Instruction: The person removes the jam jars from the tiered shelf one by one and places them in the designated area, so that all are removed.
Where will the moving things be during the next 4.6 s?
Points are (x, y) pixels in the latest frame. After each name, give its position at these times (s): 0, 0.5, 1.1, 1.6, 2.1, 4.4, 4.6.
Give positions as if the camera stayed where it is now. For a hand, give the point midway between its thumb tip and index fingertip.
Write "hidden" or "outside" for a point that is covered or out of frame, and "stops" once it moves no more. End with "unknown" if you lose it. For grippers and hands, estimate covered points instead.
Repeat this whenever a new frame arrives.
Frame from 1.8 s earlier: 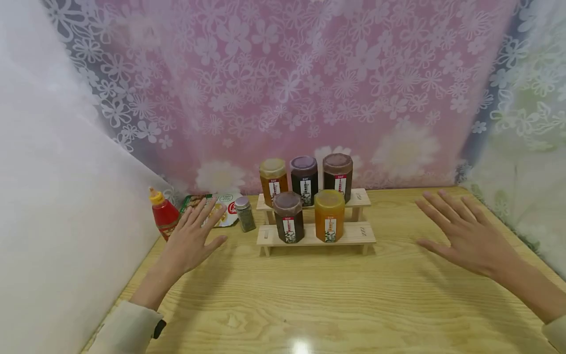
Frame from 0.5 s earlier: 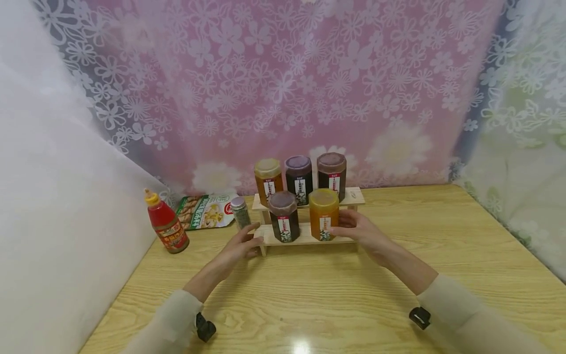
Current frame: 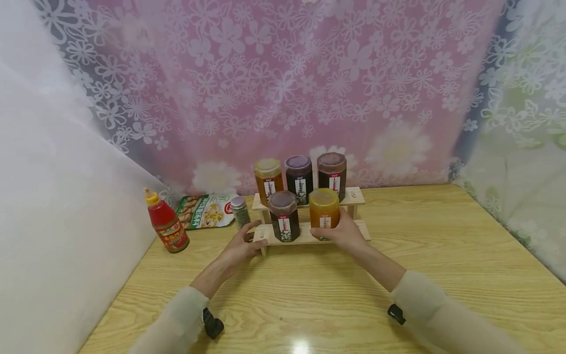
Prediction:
yellow-orange jam jar: (325, 214) (328, 216) (352, 217) (376, 217) (402, 216) (446, 215) (446, 215)
right hand: (325, 218) (329, 220) (351, 222) (373, 222) (399, 219) (448, 178) unknown

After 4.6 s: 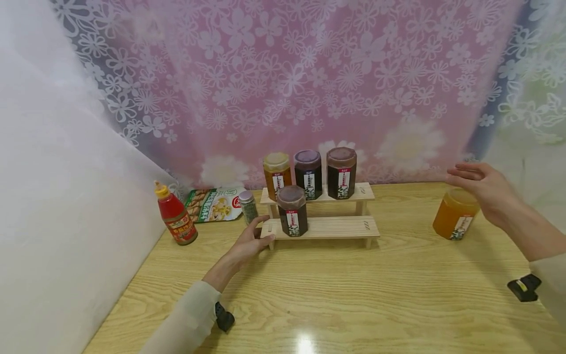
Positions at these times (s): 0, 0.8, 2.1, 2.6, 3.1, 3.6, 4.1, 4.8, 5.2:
dark red jam jar: (292, 210) (292, 210) (292, 210) (292, 210) (293, 211) (294, 212) (304, 216) (357, 204) (383, 199)

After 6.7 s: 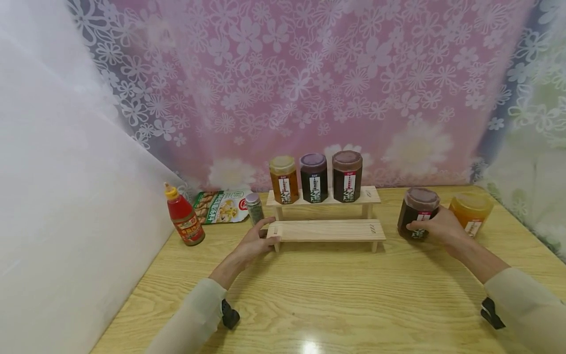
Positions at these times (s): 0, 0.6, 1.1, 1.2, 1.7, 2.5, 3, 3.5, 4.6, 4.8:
right hand: (418, 215) (419, 216) (417, 215) (416, 214) (418, 199) (412, 174) (389, 171) (364, 176) (345, 177) (345, 178)

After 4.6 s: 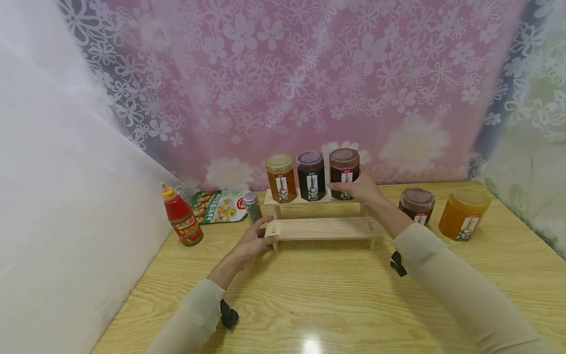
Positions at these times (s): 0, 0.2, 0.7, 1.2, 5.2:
dark red jam jar: (345, 174) (345, 174) (352, 180) (365, 188) (485, 239)
right hand: (342, 175) (342, 176) (350, 182) (361, 190) (494, 227)

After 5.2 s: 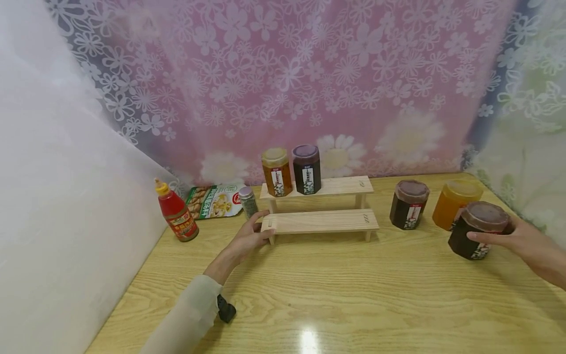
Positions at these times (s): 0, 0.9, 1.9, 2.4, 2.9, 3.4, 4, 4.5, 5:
dark purple jam jar: (307, 169) (307, 169) (307, 169) (307, 169) (307, 169) (307, 169) (307, 169) (307, 170) (319, 175)
right hand: (486, 218) (491, 186) (413, 185) (385, 175) (356, 167) (329, 170) (310, 172) (309, 172) (320, 176)

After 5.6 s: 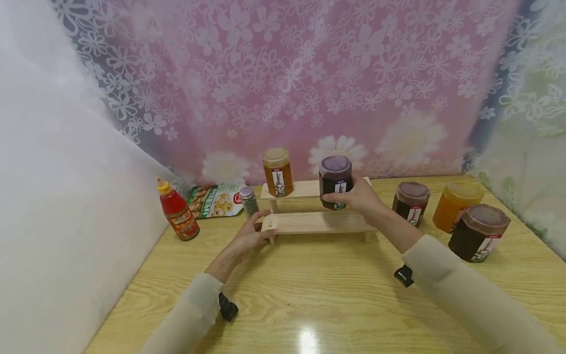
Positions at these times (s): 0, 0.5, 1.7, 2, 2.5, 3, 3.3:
dark purple jam jar: (336, 182) (352, 195) (418, 225) (424, 231) stops
right hand: (334, 185) (350, 196) (415, 222) (422, 225) (423, 229) stops

